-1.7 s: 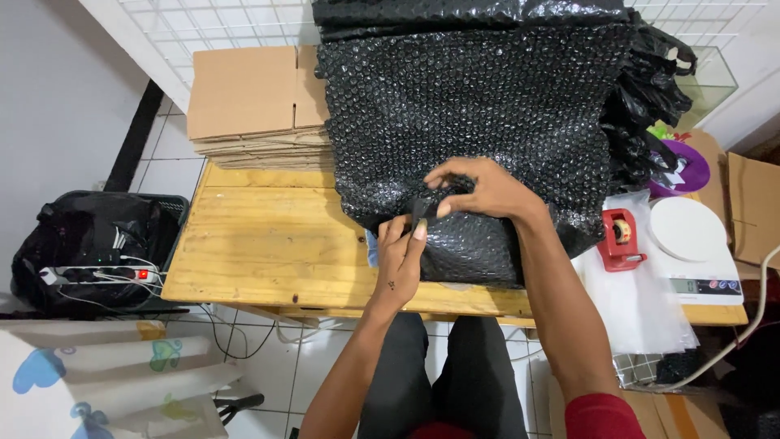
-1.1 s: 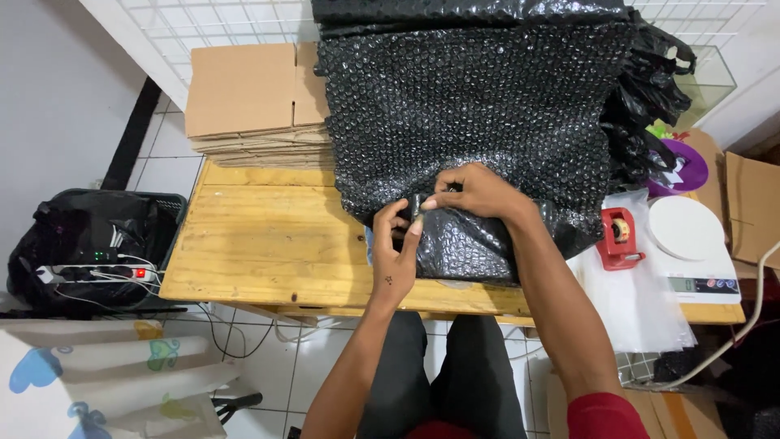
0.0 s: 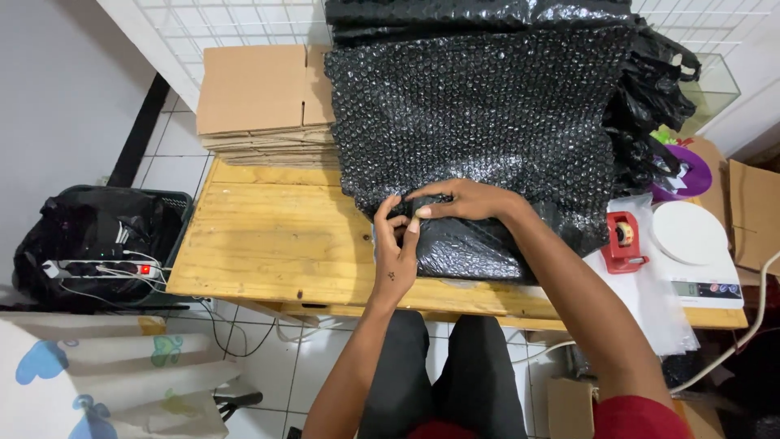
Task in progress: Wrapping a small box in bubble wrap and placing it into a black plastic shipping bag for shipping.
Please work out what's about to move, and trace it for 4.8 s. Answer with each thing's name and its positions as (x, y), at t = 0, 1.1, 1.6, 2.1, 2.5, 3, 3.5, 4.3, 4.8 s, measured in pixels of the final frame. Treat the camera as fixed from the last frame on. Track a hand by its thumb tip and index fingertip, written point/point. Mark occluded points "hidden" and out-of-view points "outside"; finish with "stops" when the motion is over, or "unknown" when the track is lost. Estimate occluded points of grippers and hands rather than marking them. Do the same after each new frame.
black bubble wrap sheet: (475, 152) (484, 154) (488, 153) (494, 151) (495, 149) (503, 154) (496, 156) (501, 156) (516, 157)
left hand: (410, 222)/(393, 194) (403, 243)/(384, 228) (426, 231)/(412, 189) (423, 227)/(418, 185) (416, 211)/(417, 175) (404, 190)/(414, 167) (414, 190)/(361, 137) (429, 190)/(411, 161) (412, 127)/(407, 121)
right hand: (417, 213)/(405, 199) (443, 208)/(427, 206) (478, 196)/(461, 196) (467, 208)/(448, 205) (451, 225)/(431, 221) (430, 244)/(415, 236) (423, 243)/(410, 221) (419, 185)/(418, 159) (432, 192)/(423, 184)

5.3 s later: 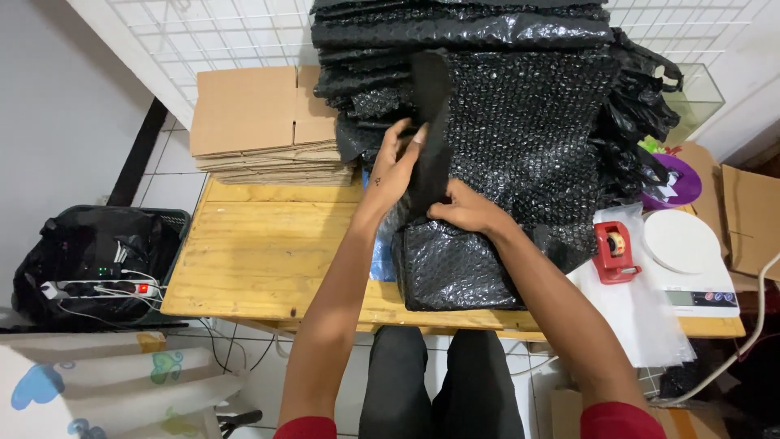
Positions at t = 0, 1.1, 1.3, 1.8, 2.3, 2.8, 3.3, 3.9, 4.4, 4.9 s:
left hand: (425, 130)/(411, 117) (399, 90)/(397, 70) (402, 101)/(410, 85) (411, 99)/(410, 73) (417, 115)/(391, 94) (411, 119)/(382, 92) (408, 202)/(396, 193) (431, 263)/(405, 243) (406, 247)/(404, 236) (403, 243)/(405, 227)
right hand: (425, 210)/(412, 208) (429, 198)/(444, 196) (426, 193)/(432, 194) (425, 207)/(415, 187) (425, 186)/(415, 180) (435, 167)/(432, 161) (441, 165)/(456, 163) (421, 217)/(420, 216) (426, 248)/(421, 229) (449, 248)/(430, 223)

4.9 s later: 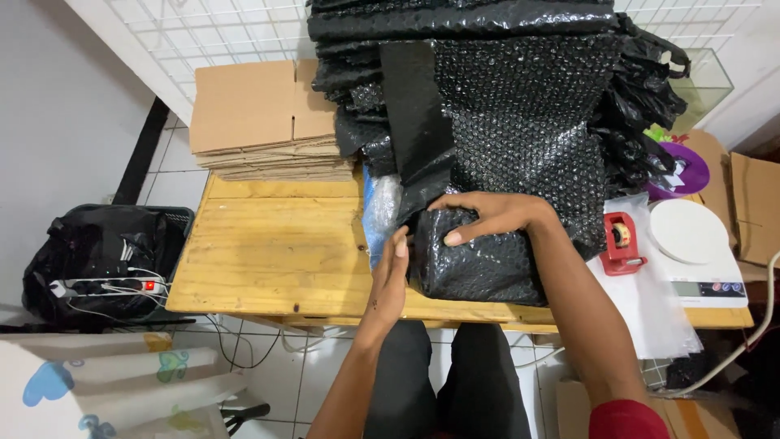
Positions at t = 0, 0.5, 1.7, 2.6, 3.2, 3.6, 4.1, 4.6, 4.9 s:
black bubble wrap sheet: (497, 163) (501, 162) (502, 165) (504, 167) (503, 169) (501, 167) (486, 172) (482, 166) (473, 166)
left hand: (401, 238)/(405, 222) (409, 218)/(416, 207) (426, 225)/(420, 206) (420, 211)/(422, 187) (413, 175)/(424, 167) (419, 162)/(421, 141) (398, 141)/(403, 124) (395, 131)/(384, 106) outside/(759, 252)
right hand: (449, 242)/(430, 217) (455, 247)/(427, 207) (472, 256)/(436, 218) (445, 273)/(428, 242) (434, 270)/(423, 240) (428, 262)/(417, 233) (405, 258)/(400, 241) (394, 240)/(402, 242) (397, 234)/(392, 234)

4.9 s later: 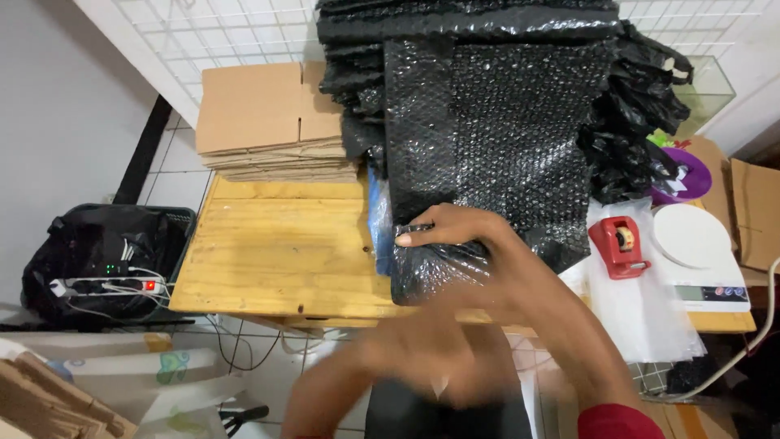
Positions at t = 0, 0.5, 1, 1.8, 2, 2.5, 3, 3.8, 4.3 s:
black bubble wrap sheet: (481, 168) (477, 164) (483, 167) (493, 175) (491, 173) (483, 174) (500, 171) (483, 173) (480, 176)
left hand: outside (763, 250)/(737, 218) outside/(779, 228) (415, 241)/(413, 223) (434, 248)/(426, 226) (468, 273)/(440, 237) (501, 290)/(479, 233) (473, 324)/(495, 244) (468, 327)/(507, 259)
right hand: (405, 235)/(399, 235) (399, 239)/(401, 230) (396, 239)/(399, 227) (407, 230)/(404, 228) (416, 217)/(407, 219) (482, 152)/(471, 152) (531, 241)/(524, 237) (558, 254)/(537, 218) (550, 255)/(531, 237)

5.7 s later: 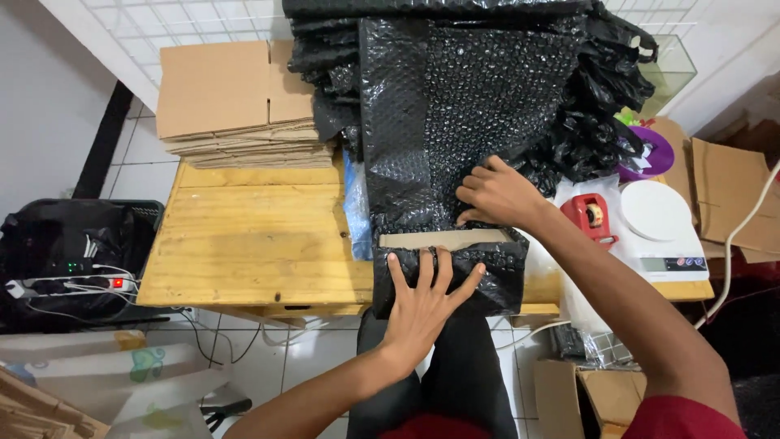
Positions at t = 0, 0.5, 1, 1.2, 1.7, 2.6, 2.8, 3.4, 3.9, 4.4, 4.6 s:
black bubble wrap sheet: (448, 159) (449, 159) (448, 160) (447, 159) (449, 153) (451, 149) (451, 148) (433, 149) (441, 154) (437, 153) (432, 153)
left hand: (432, 286)/(484, 263) (428, 285)/(483, 262) (434, 279)/(484, 263) (432, 281)/(484, 261) (443, 302)/(471, 229) (436, 284)/(480, 222) (447, 301)/(480, 222) (443, 297)/(483, 226) (444, 300)/(476, 227) (442, 298)/(474, 229) (441, 297)/(467, 236)
right hand: (457, 224)/(475, 201) (454, 210)/(462, 194) (480, 208)/(474, 215) (462, 205)/(455, 212) (427, 184)/(430, 181) (544, 70)/(575, 54) (538, 70)/(546, 55) (499, 68)/(530, 32) (473, 201)/(460, 182) (470, 195)/(468, 196) (443, 196)/(445, 201)

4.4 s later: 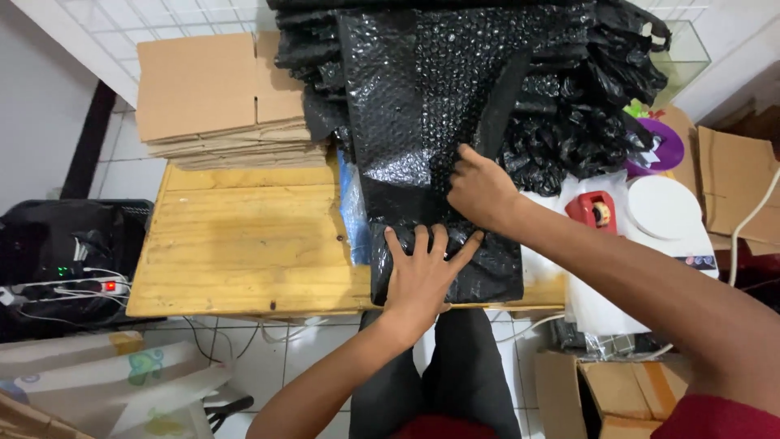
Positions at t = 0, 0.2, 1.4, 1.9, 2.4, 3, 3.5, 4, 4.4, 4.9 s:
left hand: (443, 305)/(476, 235) (443, 304)/(469, 241) (445, 312)/(478, 231) (446, 308)/(479, 231) (449, 305)/(481, 230) (446, 308)/(480, 233) (447, 311)/(479, 233) (448, 311)/(478, 230) (479, 312)/(482, 223) (469, 241)/(469, 198)
right hand: (471, 196)/(469, 197) (443, 198)/(445, 203) (486, 130)/(523, 77) (487, 125)/(495, 117) (485, 175)/(496, 156) (473, 195)/(451, 190) (442, 195)/(432, 188) (441, 199)/(425, 172) (446, 174)/(454, 160) (496, 225)/(493, 215)

